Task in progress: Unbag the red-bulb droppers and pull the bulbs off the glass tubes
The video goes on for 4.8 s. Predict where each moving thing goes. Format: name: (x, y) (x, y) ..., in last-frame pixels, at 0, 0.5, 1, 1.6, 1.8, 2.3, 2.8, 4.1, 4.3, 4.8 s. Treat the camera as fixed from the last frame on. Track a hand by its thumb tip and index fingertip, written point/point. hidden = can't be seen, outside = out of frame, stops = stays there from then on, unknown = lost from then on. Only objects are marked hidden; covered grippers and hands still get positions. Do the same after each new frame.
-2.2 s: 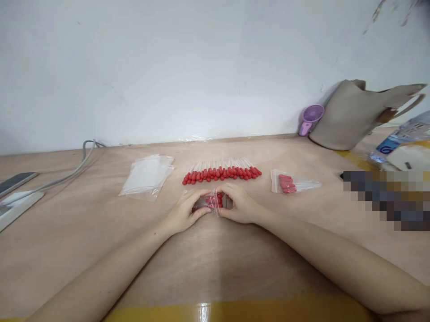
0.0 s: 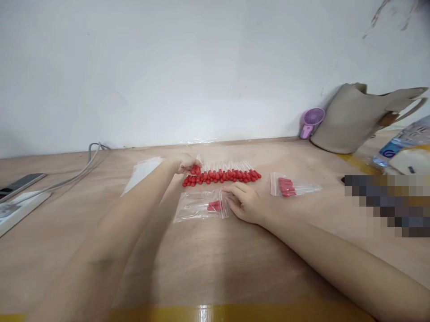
bunch of red-bulb droppers: (195, 167) (192, 165) (187, 170) (181, 176) (183, 176) hidden hidden hidden hidden hidden
bunch of red-bulb droppers: (208, 207) (208, 207) (208, 207) (208, 207) (208, 207) (211, 206) (212, 208) (178, 183) (172, 174) (189, 170)
right hand: (229, 198)/(222, 192) (230, 199)/(220, 195) (229, 201)/(220, 198) (229, 201)/(220, 198) (230, 200)/(222, 197) (222, 207)/(219, 206) (222, 213)/(220, 208) (213, 229)/(206, 217) (215, 225)/(210, 215) (216, 224)/(211, 216)

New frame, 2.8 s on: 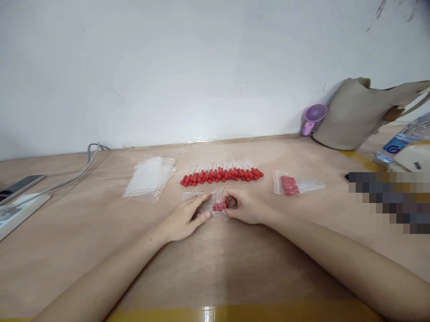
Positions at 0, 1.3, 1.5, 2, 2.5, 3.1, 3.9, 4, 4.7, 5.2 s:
clear zip bag: (207, 204) (203, 206) (203, 206) (203, 206) (203, 206) (212, 207) (208, 215) (200, 222) (149, 176) (148, 179)
clear zip bag: (298, 184) (298, 184) (298, 184) (298, 184) (298, 184) (298, 184) (291, 188) (291, 193) (223, 220) (225, 216)
bunch of red-bulb droppers: (215, 207) (180, 183) (173, 173) (190, 169) (186, 173) hidden hidden hidden hidden hidden
left hand: (208, 214)/(212, 194) (189, 178)/(188, 174) (183, 169)/(180, 168) (201, 167)/(194, 166) (198, 170)/(189, 169) (211, 209)/(216, 190) (205, 205)/(200, 199) (200, 212)/(193, 207) (145, 175)/(135, 172) (215, 214)/(208, 203)
right hand: (224, 213)/(222, 207) (217, 229)/(209, 217) (218, 224)/(212, 215) (219, 224)/(213, 216) (219, 225)/(214, 218) (216, 225)/(208, 207) (290, 205)/(290, 196) (289, 209)/(287, 202) (222, 227)/(214, 224) (231, 224)/(229, 197)

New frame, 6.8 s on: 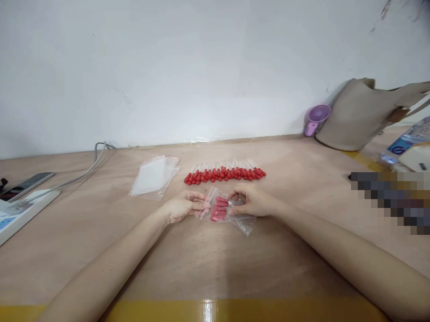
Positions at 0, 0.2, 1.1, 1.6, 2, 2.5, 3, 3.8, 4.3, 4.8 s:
clear zip bag: (228, 211) (231, 213) (235, 219) (236, 220) (236, 220) (236, 221) (239, 216) (233, 209) (231, 207) (229, 206)
bunch of red-bulb droppers: (224, 216) (225, 218) (231, 220) (231, 220) (232, 220) (231, 222) (231, 217) (231, 214) (226, 207) (219, 205)
bunch of red-bulb droppers: (226, 204) (227, 206) (228, 211) (229, 211) (229, 211) (229, 213) (232, 208) (231, 204) (228, 199) (227, 197)
left hand: (211, 207)/(210, 201) (215, 208)/(213, 203) (220, 212)/(219, 205) (220, 199)/(218, 209) (216, 202)/(216, 206) (214, 205)/(219, 206) (211, 205)/(208, 210) (223, 213)/(228, 209) (222, 210)/(230, 203) (219, 213)/(226, 200)
right hand: (230, 213)/(228, 202) (224, 196)/(222, 196) (219, 197)/(221, 200) (220, 198)/(221, 199) (222, 196)/(218, 201) (219, 200)/(218, 205) (228, 199)/(226, 201) (244, 213)/(235, 206) (240, 211)/(231, 201) (241, 211)/(229, 205)

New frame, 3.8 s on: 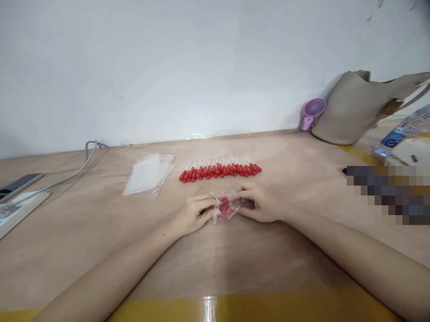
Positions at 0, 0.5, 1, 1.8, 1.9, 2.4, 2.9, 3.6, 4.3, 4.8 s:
clear zip bag: (228, 207) (226, 205) (224, 203) (224, 200) (222, 198) (222, 197) (224, 203) (223, 197) (230, 198) (229, 199)
bunch of red-bulb droppers: (227, 211) (222, 205) (214, 203) (212, 200) (207, 195) (204, 161) (254, 165) hidden hidden hidden
bunch of red-bulb droppers: (227, 201) (224, 196) stops
left hand: (219, 211)/(224, 207) (217, 208)/(226, 201) (215, 211)/(221, 198) (213, 205)/(221, 198) (204, 198)/(212, 194) (195, 164)/(199, 157) (249, 160)/(248, 163) (207, 179)/(208, 179) (220, 210)/(221, 189) (219, 209)/(221, 191)
right hand: (241, 210)/(231, 203) (236, 208)/(227, 198) (237, 208)/(225, 202) (236, 201)/(226, 194) (236, 201)/(226, 194) (238, 202)/(228, 198) (238, 202)/(228, 197) (239, 203)/(229, 198) (245, 208)/(240, 199) (244, 204)/(246, 201)

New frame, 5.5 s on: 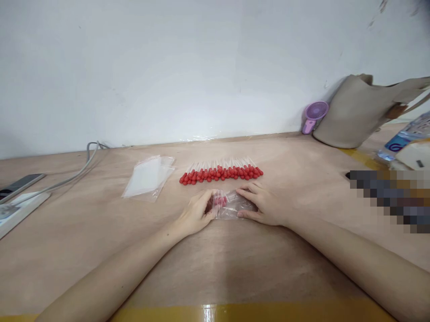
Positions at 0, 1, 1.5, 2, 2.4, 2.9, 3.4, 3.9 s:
bunch of red-bulb droppers: (224, 200) (215, 201) (162, 152) (217, 165) (220, 164) (227, 161) (205, 153) (195, 174)
left hand: (221, 207)/(222, 197) (213, 205)/(217, 199) (161, 156)/(162, 150) (213, 163)/(217, 165) (218, 164)/(216, 168) (229, 165)/(226, 165) (206, 158)/(207, 152) (198, 176)/(200, 171)

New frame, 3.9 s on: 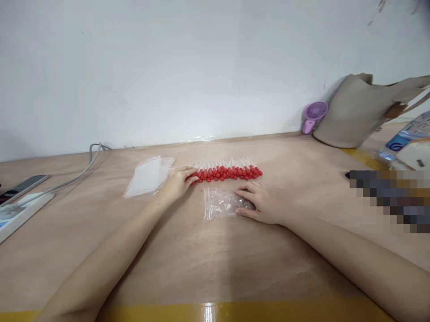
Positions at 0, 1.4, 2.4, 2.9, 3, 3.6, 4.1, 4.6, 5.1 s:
clear zip bag: (227, 203) (221, 218) (146, 180) stops
single red-bulb dropper: hidden hidden hidden hidden hidden hidden (192, 166) (216, 196) (217, 197)
left hand: (198, 176)/(199, 171) (213, 216)/(211, 195) (140, 176)/(139, 172) (188, 198)/(188, 198) (189, 194)/(189, 190) (199, 178)/(201, 171) (187, 175)/(191, 167) (204, 202)/(212, 196) (217, 205)/(219, 191)
right hand: (238, 212)/(233, 195) (240, 227)/(227, 200) (237, 212)/(230, 198) (237, 212)/(228, 195) (235, 211)/(227, 195) (232, 204)/(226, 189) (234, 202)/(228, 189) (226, 206)/(220, 189) (222, 199)/(219, 197)

